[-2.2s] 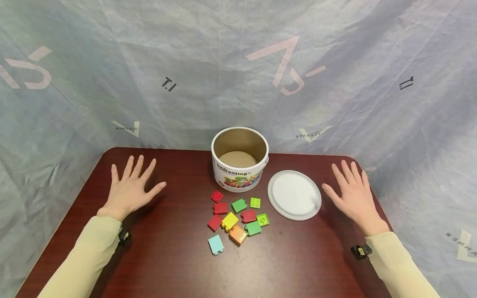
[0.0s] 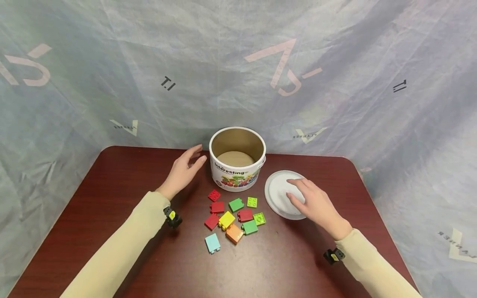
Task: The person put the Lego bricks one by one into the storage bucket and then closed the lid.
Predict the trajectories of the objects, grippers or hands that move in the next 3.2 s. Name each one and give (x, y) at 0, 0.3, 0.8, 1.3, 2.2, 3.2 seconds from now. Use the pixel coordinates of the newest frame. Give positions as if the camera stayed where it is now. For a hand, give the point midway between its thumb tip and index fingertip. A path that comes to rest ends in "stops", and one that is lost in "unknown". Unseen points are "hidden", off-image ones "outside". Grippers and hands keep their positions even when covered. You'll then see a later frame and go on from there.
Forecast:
lime green square brick: (259, 219) (259, 219) (259, 219) (260, 220) (264, 214) (262, 168)
left hand: (203, 152) (209, 141) (213, 141) stops
right hand: (288, 189) (278, 199) (265, 215) (261, 219) (267, 214) (266, 169)

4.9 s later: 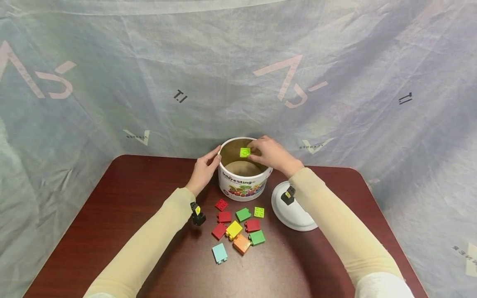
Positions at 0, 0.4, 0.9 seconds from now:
lime green square brick: (245, 152) (257, 172) (257, 172)
right hand: (249, 153) (251, 155) (257, 160)

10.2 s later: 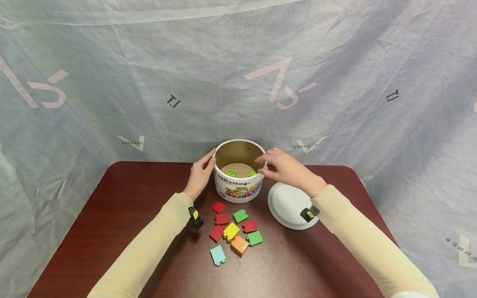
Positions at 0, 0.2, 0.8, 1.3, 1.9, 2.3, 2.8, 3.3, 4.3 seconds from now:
right hand: (259, 168) (260, 172) (263, 190) (265, 206) (263, 222) (260, 232) (258, 237) stops

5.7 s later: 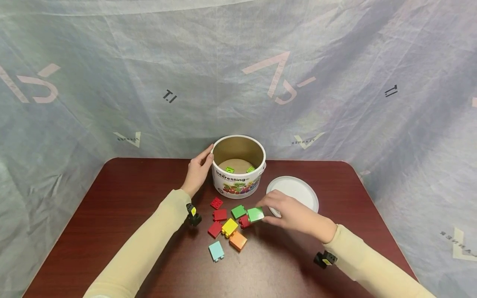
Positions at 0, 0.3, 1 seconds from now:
green brick: (256, 214) (254, 205) (252, 177)
right hand: (260, 215) (259, 205) (257, 178)

